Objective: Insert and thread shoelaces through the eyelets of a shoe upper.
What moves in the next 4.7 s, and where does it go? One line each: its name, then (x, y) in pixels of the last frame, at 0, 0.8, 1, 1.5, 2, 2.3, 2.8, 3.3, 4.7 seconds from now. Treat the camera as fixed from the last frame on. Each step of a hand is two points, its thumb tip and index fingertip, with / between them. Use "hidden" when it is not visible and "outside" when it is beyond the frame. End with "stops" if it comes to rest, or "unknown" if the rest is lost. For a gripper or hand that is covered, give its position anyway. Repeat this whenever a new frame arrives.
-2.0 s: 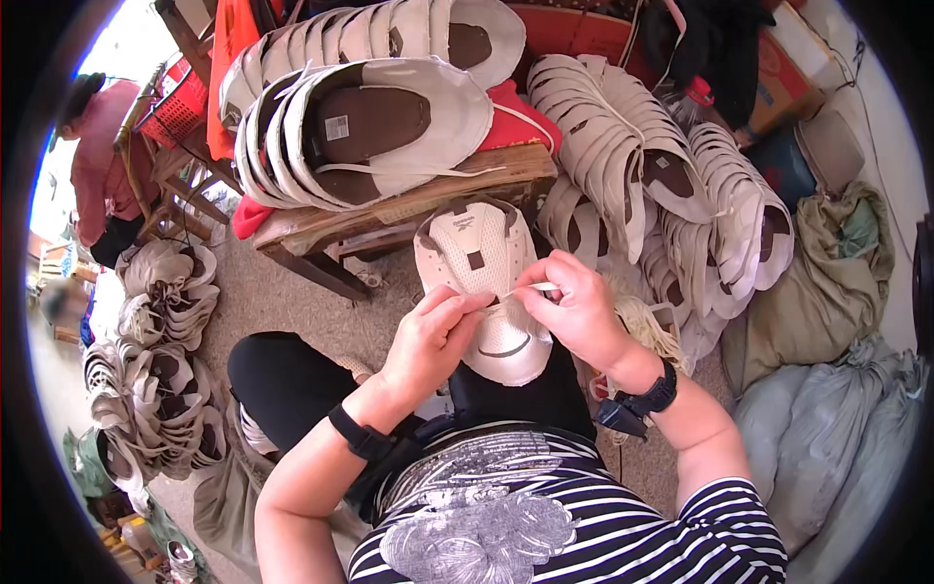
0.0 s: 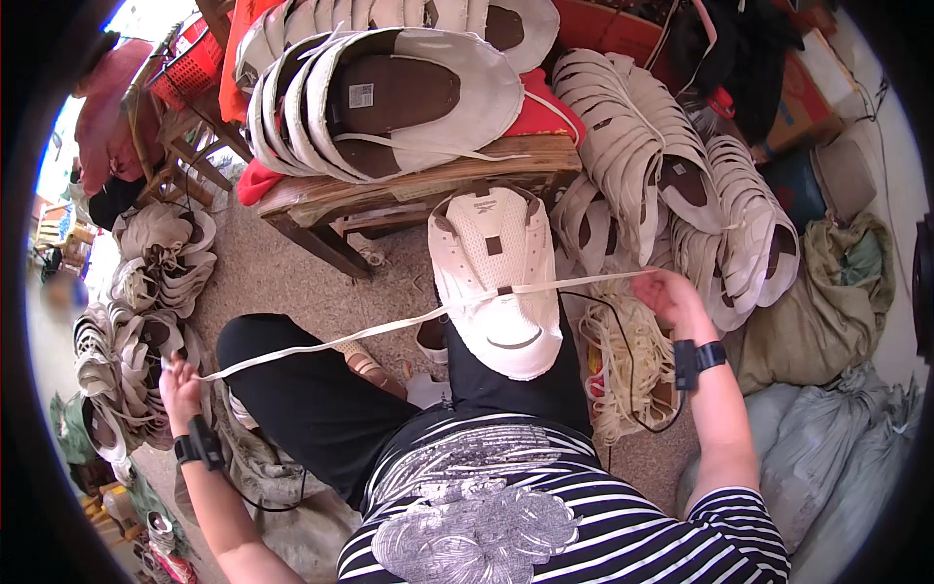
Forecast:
beige shoe upper: (498, 277) (498, 277) (498, 277) (506, 275) (501, 276) (505, 273) (515, 273) (510, 272) (524, 261)
cream flat shoelace: (496, 292) (508, 288) (507, 288) (510, 289) (506, 288) (509, 285) (517, 279) (512, 269) (543, 226)
left hand: (168, 361)/(174, 354) (481, 304)/(480, 316) (478, 299)/(474, 313) (477, 297)/(484, 267) (474, 306)/(471, 291) (490, 274)/(475, 279) (508, 261)/(507, 258) (495, 251)/(501, 250) (523, 302)/(525, 354)
right hand: (652, 272)/(641, 269) (613, 256)/(608, 242) (561, 277)/(552, 289) (555, 284)/(554, 287) (543, 288)/(553, 298) (549, 298)/(554, 285) (549, 295)/(550, 269) (530, 265)/(538, 270) (614, 82)/(619, 68)

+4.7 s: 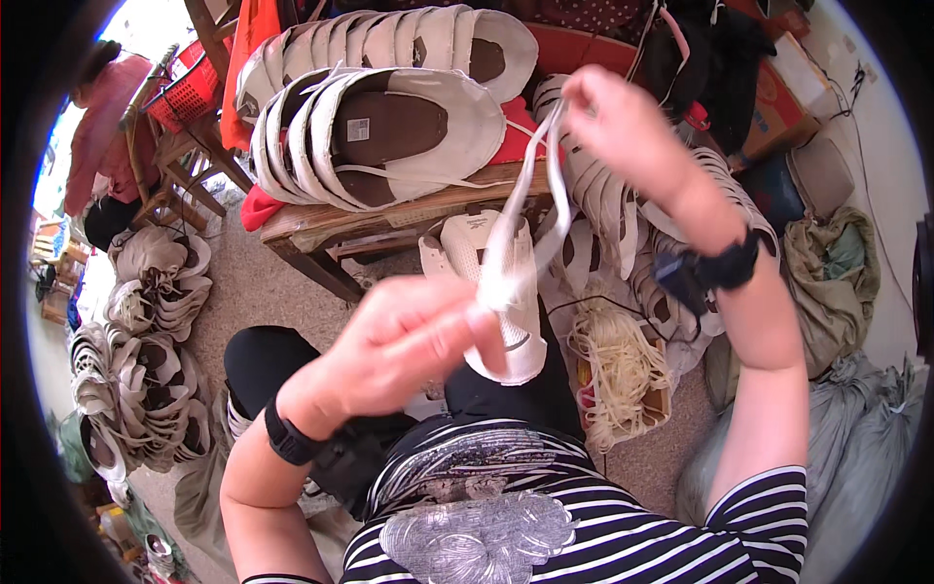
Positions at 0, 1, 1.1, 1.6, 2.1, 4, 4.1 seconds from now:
beige shoe upper: (487, 280) (492, 304) (494, 301) (475, 293) (483, 291) stops
cream flat shoelace: (508, 248) (496, 292) (501, 289) (470, 249) (469, 289) (485, 299) (485, 299)
left hand: (486, 314)/(495, 360) (481, 66)/(564, 173) (508, 99)/(547, 207) (340, 78)/(447, 150) (187, 260)/(188, 239) (453, 304)/(458, 332) (457, 299)/(459, 327)
right hand: (572, 107)/(576, 93) (511, 372)/(506, 356) (510, 372)/(505, 356) (471, 324)/(475, 307) (584, 168)/(584, 199) (526, 294)/(542, 296) (524, 293)/(542, 293)

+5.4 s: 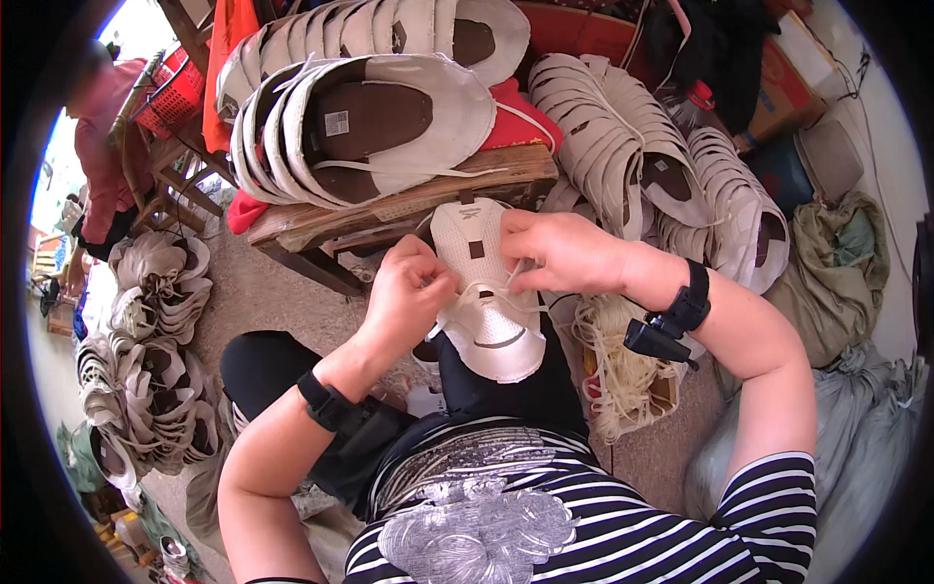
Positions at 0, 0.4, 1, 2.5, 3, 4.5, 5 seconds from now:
cream flat shoelace: (486, 289) (475, 293) (478, 291) (482, 280) (481, 270) (485, 285) (487, 286)
left hand: (456, 272)/(452, 284) (432, 192)/(441, 211) (447, 300)/(439, 299) (374, 192)/(413, 211) (256, 246)/(271, 240) (440, 289)/(441, 301) (433, 277)/(434, 255)
right hand: (524, 290)/(523, 269) (463, 248)/(465, 256) outside (513, 298)/(509, 279) (575, 189)/(570, 198) (531, 281)/(535, 273) (541, 259)/(536, 247)

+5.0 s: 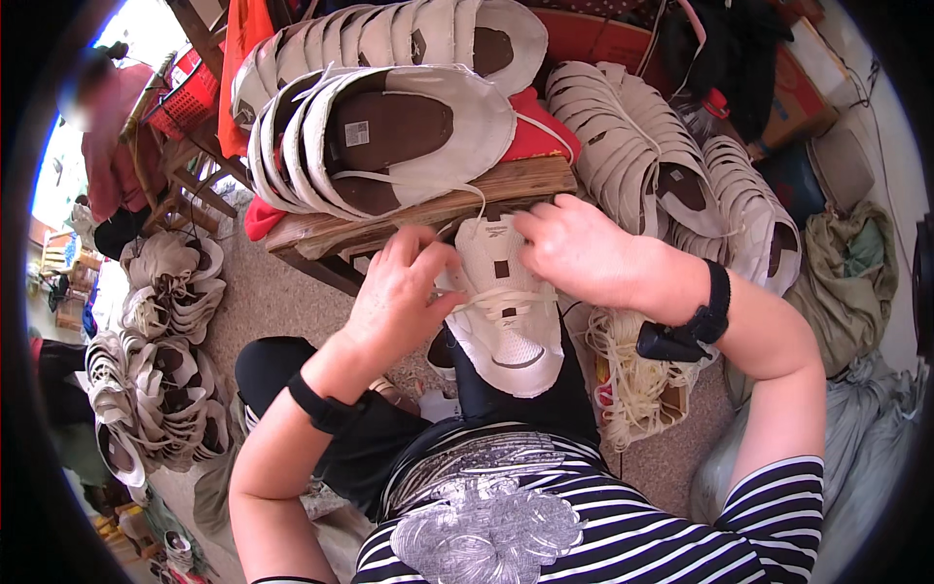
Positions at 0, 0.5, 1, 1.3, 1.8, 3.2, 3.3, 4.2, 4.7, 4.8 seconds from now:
left hand: (449, 288)/(449, 268) (449, 299)/(449, 286) (464, 284)/(457, 282) (449, 226)/(472, 244) (442, 267)/(447, 266) (447, 301)/(443, 294) (449, 300)/(444, 293) (480, 279)/(476, 274) stops
right hand: (555, 271)/(550, 259) (563, 292)/(546, 263) (540, 276)/(538, 266) (502, 274)/(505, 272) (529, 256)/(523, 245) (457, 257)/(456, 249) (438, 244)/(437, 238) (524, 276)/(529, 269) (514, 276)/(520, 266) (512, 277)/(519, 267)

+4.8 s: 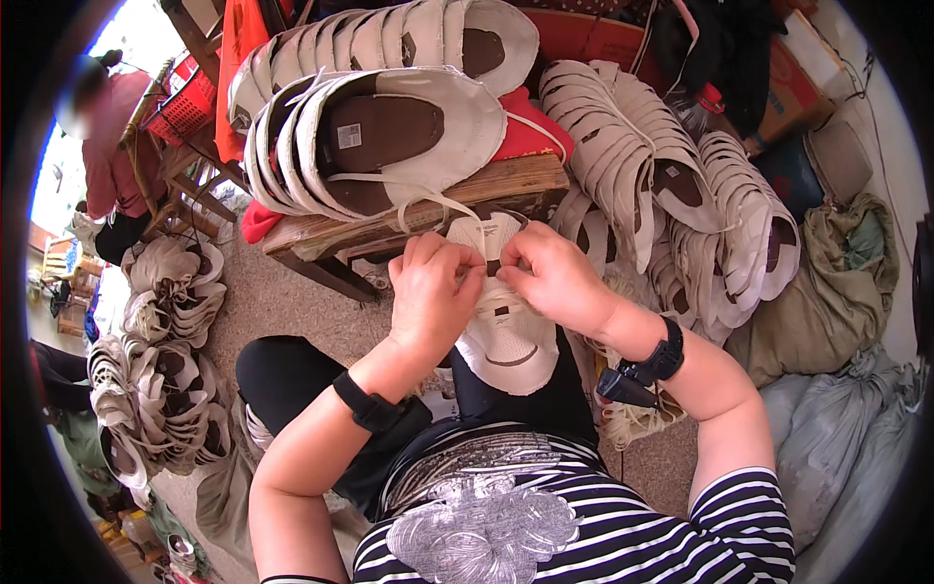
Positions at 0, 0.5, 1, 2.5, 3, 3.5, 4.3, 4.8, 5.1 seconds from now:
left hand: (473, 275)/(470, 268) (486, 293)/(481, 280) (465, 301)/(457, 296) (402, 299)/(404, 293) (347, 280)/(353, 267) (363, 287)/(368, 274) (374, 293)/(375, 286) (325, 294)/(334, 278) (323, 303)/(330, 292)
right hand: (508, 274)/(514, 264) (673, 193)/(677, 195) (704, 192)/(709, 193) (548, 274)/(561, 278) (522, 269)/(520, 254) (516, 267)/(525, 259) (526, 288)/(520, 280) (544, 290)/(536, 280) (527, 266)/(520, 250)

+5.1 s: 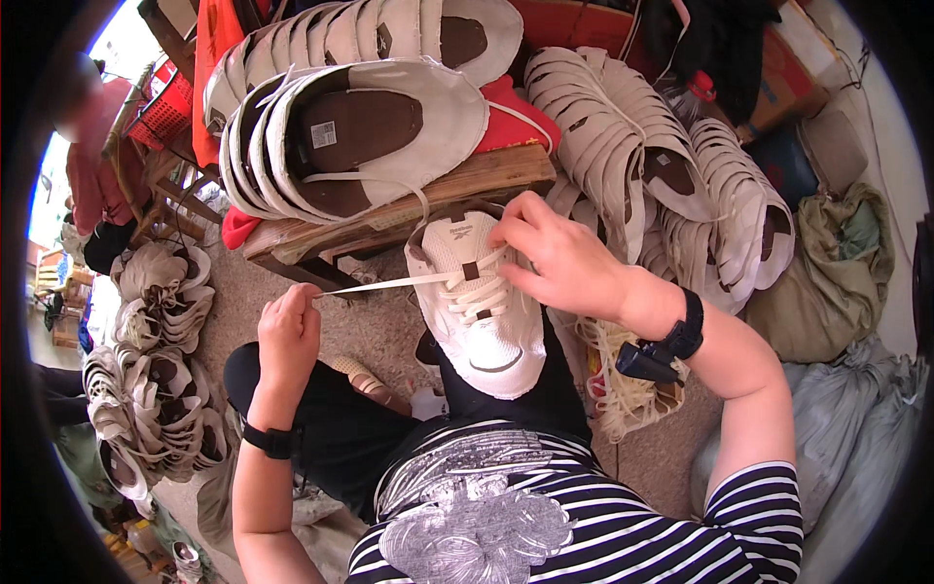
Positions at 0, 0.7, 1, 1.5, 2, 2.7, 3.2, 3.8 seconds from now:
left hand: (307, 306)/(313, 295) (346, 286)/(367, 248) (348, 294)/(352, 271) (322, 312)/(330, 316) (192, 311)/(197, 298) (226, 307)/(239, 295) (409, 273)/(418, 272) (433, 281)/(435, 297)
right hand: (513, 263)/(505, 247) (503, 283)/(505, 273) (497, 275)/(500, 265) (532, 255)/(529, 254) (654, 219)/(646, 220) (706, 189)/(701, 173) (526, 260)/(531, 261) (527, 261)/(511, 236)

